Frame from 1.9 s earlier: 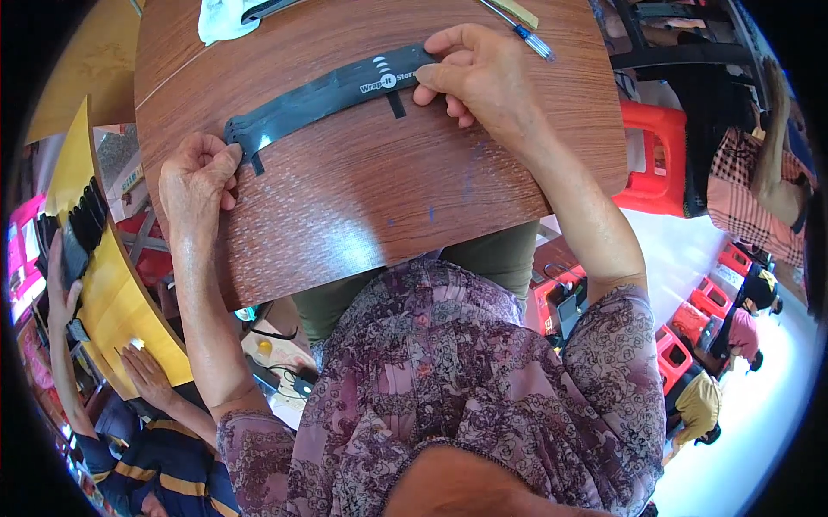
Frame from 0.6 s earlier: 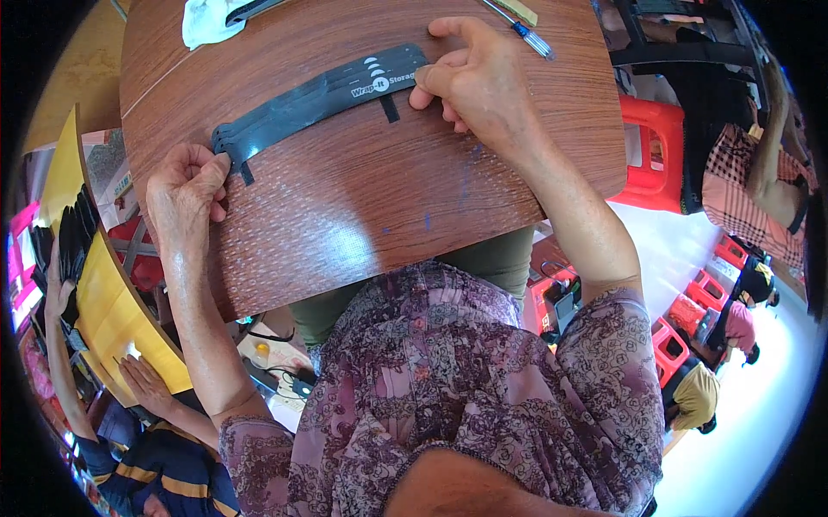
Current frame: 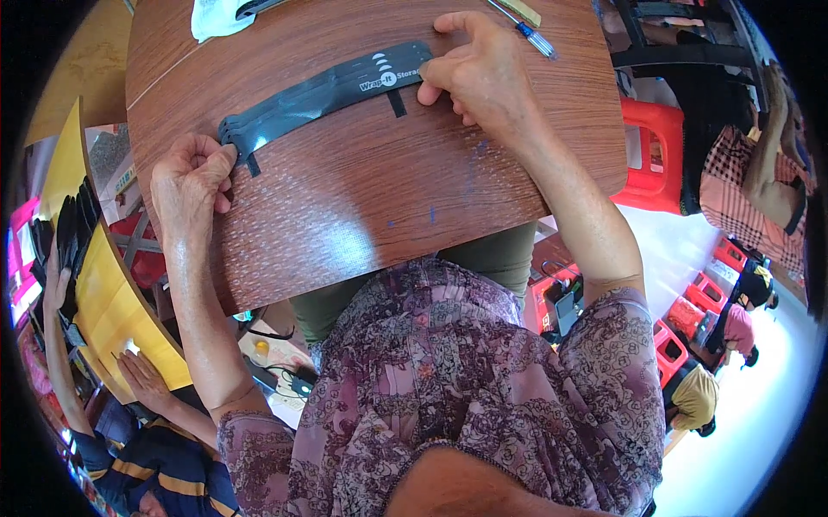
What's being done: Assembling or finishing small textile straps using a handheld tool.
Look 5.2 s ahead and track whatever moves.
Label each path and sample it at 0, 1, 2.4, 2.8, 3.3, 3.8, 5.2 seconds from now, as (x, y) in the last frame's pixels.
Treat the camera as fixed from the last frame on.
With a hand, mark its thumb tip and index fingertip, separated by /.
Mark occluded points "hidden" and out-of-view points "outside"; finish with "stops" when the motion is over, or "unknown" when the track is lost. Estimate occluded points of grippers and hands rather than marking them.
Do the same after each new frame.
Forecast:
stack of dark grey straps: (261, 5) (261, 5) (261, 5) (261, 5) (261, 5) outside outside
left hand: (228, 146)/(224, 157) (228, 143)/(226, 153) (383, 152)/(350, 74) (382, 154)/(352, 78) (331, 151)/(272, 83) outside outside
right hand: (434, 69)/(444, 32) (438, 66)/(446, 28) (411, 91)/(431, 43) (398, 136)/(405, 57) (398, 124)/(408, 47) (457, 71)/(468, 41) outside

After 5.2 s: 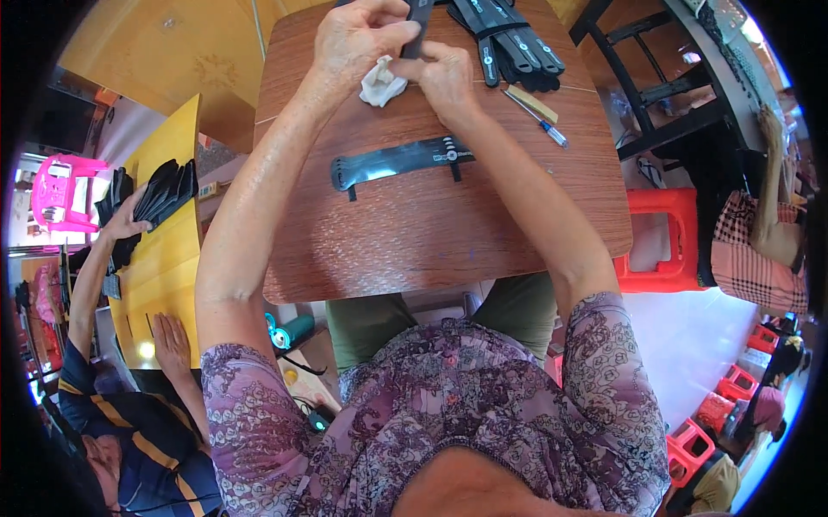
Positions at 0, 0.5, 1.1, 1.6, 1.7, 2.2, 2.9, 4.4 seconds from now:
stack of dark grey straps: (419, 18) (478, 11) (491, 34) (464, 263) (473, 264) (474, 370) (480, 345) (427, 307)
white cloth: (380, 85) (409, 69) (361, 52) (344, 75) stops
left hand: (407, 27)/(401, 10) (411, 73)/(399, 69) (373, 42)/(349, 28) (460, 227)/(472, 151) (465, 264)/(475, 195) (482, 325)/(493, 304) (477, 310)/(477, 287) (421, 277)/(424, 261)
right hand: (394, 68)/(403, 59) (418, 23)/(423, 31) (462, 57)/(467, 66) (508, 259)/(494, 267) (539, 244)/(520, 245) (505, 299)/(496, 260) (493, 285)/(488, 260) (538, 179)/(541, 167)

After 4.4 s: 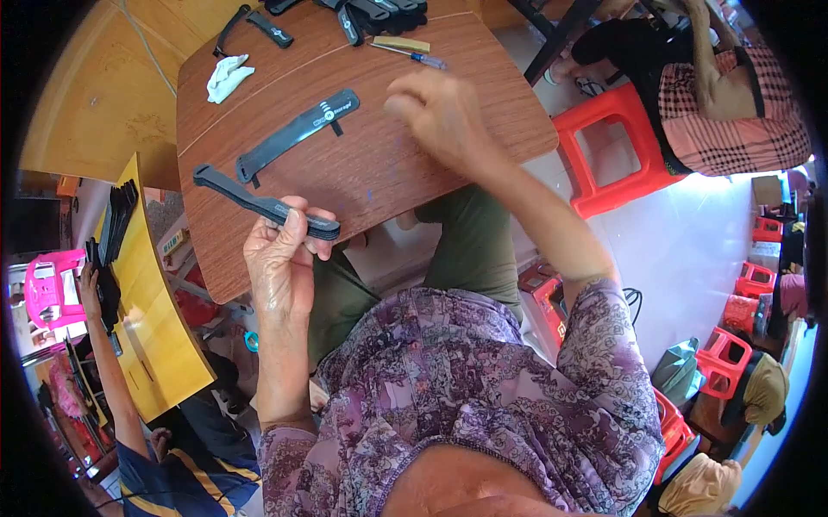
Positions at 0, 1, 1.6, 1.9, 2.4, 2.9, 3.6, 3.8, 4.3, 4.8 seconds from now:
stack of dark grey straps: (263, 207) (264, 195) (270, 190) (269, 196) (271, 194) (277, 195) (288, 193) (293, 190) (292, 197) (283, 196)
small screwdriver with clear handle: (415, 57) (388, 206) (373, 206) (363, 215) (359, 212) hidden hidden hidden hidden hidden
left hand: (297, 211)/(302, 202) (266, 182)/(290, 181) (280, 182)/(300, 185) (287, 184)/(305, 192) (291, 187)/(307, 186) (281, 189)/(307, 186) (311, 195)/(322, 197) (312, 195)/(325, 200) (307, 197)/(328, 194) (316, 196)/(323, 198)
right hand: (393, 104)/(397, 96) (403, 216)/(378, 185) (387, 215)/(364, 204) (384, 222)/(354, 200) (384, 221)/(354, 198) (389, 217)/(344, 194) (393, 227)/(334, 202) (385, 230)/(333, 202) (380, 224)/(337, 206) (374, 223)/(334, 203)

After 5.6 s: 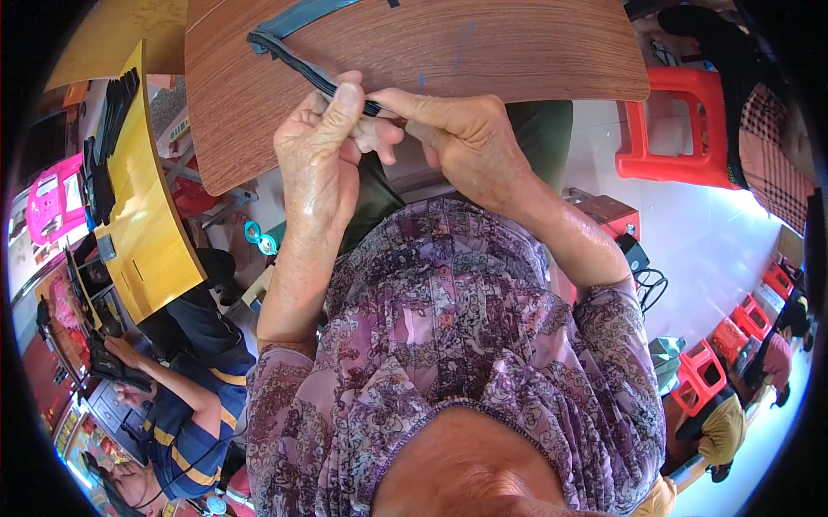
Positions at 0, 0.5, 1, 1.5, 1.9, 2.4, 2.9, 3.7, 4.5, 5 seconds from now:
stack of dark grey straps: (314, 78) (325, 76) (327, 75) (337, 81) (343, 91) (343, 87) (345, 83) (341, 39) (393, 59) (402, 43)
small screwdriver with clear handle: (399, 120) (409, 122) (408, 99) (397, 111) (404, 110) (402, 94) (407, 99) hidden hidden hidden
left hand: (351, 86)/(363, 81) (381, 112)/(326, 66) (396, 120)/(374, 74) (392, 136)/(375, 70) (394, 137)/(330, 52) (390, 128)/(318, 53) (389, 133)/(328, 50) (367, 132)/(314, 54) (359, 128)/(375, 124) (397, 135)/(403, 116)
right hand: (418, 121)/(377, 96) (416, 125)/(384, 110) (420, 104)/(397, 93) (407, 126)/(415, 137) (397, 126)/(402, 133) (400, 110)/(399, 113) (394, 129)/(397, 130) (388, 119)/(395, 110) (406, 111)/(405, 114) (404, 125)/(417, 130)

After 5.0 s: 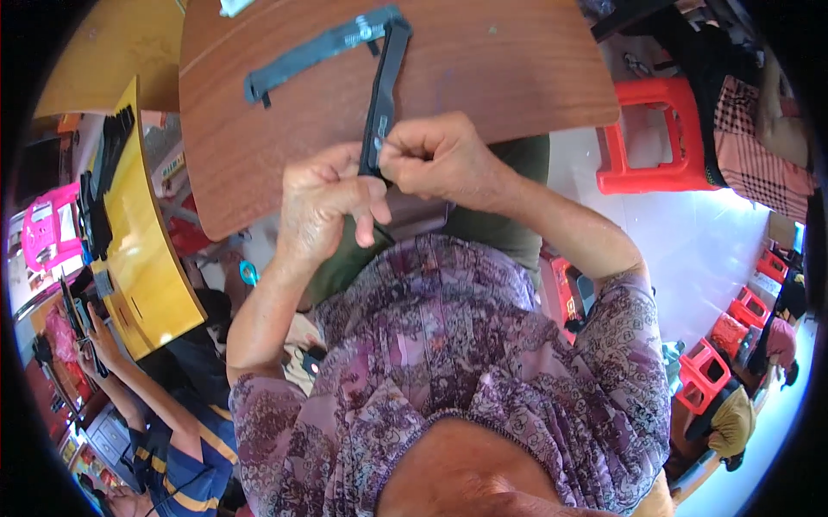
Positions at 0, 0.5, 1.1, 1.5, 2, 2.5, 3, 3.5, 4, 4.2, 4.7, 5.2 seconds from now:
stack of dark grey straps: (383, 97) (417, 82) (503, 39) (587, 20) (508, 62) (499, 82) (456, 100) (461, 176) (423, 154) (364, 173) (197, 129) (245, 0)
single black strap: hidden hidden hidden hidden hidden hidden hidden (470, 204) (426, 224) (476, 146) (559, 31) outside
small screwdriver with clear handle: hidden (434, 133) (585, 87) (622, 100) (580, 110) (507, 133) (491, 169) (501, 178) (495, 209) (489, 163) (464, 52) outside
left hand: (382, 185)/(387, 165) (432, 165)/(420, 166) (448, 61)/(417, 54) (392, 34)/(373, 33) (473, 74)/(456, 104) (496, 184)/(498, 164) (454, 199)/(443, 142) (398, 265)/(412, 218) (416, 242)/(430, 211) (343, 223)/(344, 215) (242, 162)/(254, 142) outside
right hand: (389, 176)/(400, 179) (428, 164)/(434, 162) (591, 68)/(575, 71) (648, 70)/(642, 68) (551, 95)/(543, 105) (488, 158)/(486, 169) (463, 186)/(467, 184) (486, 201)/(494, 186) (451, 233)/(468, 229) (559, 128)/(561, 131) (597, 34)/(595, 46) outside/(431, 16)

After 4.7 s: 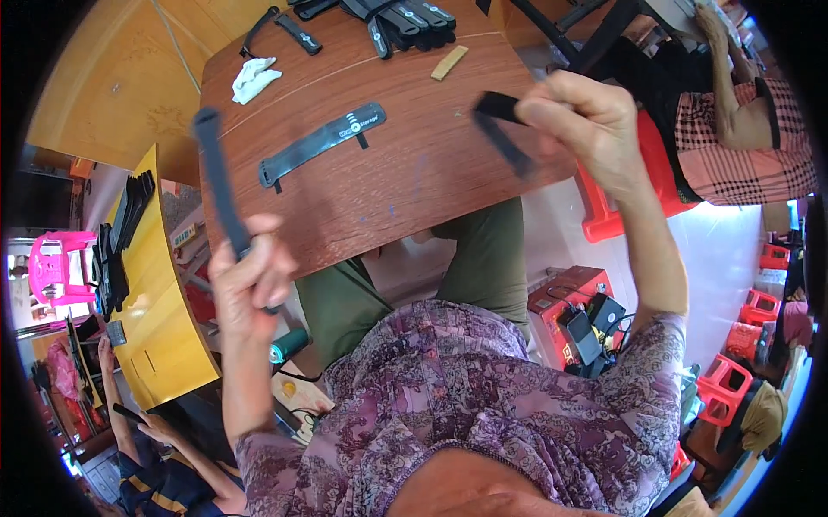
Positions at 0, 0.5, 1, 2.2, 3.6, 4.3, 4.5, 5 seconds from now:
stack of dark grey straps: (226, 207) (258, 96) (292, 35) (290, 45) (271, 144) (300, 151) (301, 163) (316, 181)
single black strap: (489, 119) (332, 88) (365, 63) (403, 81) stops
small screwdriver with clear handle: (431, 142) (406, 71) (414, 68) (445, 66) (485, 56) (459, 110) (448, 134) (409, 224)
flat bamboo stick: (449, 62) (449, 62) (449, 62) (437, 69) (458, 67) (416, 62) hidden hidden
left hand: (264, 237)/(272, 221) (297, 87)/(290, 87) (319, 57)/(314, 53) (315, 61)/(317, 54) (302, 163)/(310, 153) (295, 146)/(335, 144) (283, 141)/(318, 135) (331, 175)/(357, 176)
right hand: (531, 106)/(532, 115) (392, 96)/(405, 112) (412, 78)/(417, 89) (454, 71)/(444, 65) (477, 63)/(482, 65) (443, 67)/(442, 61) (402, 171)/(398, 154) (384, 237)/(382, 224)

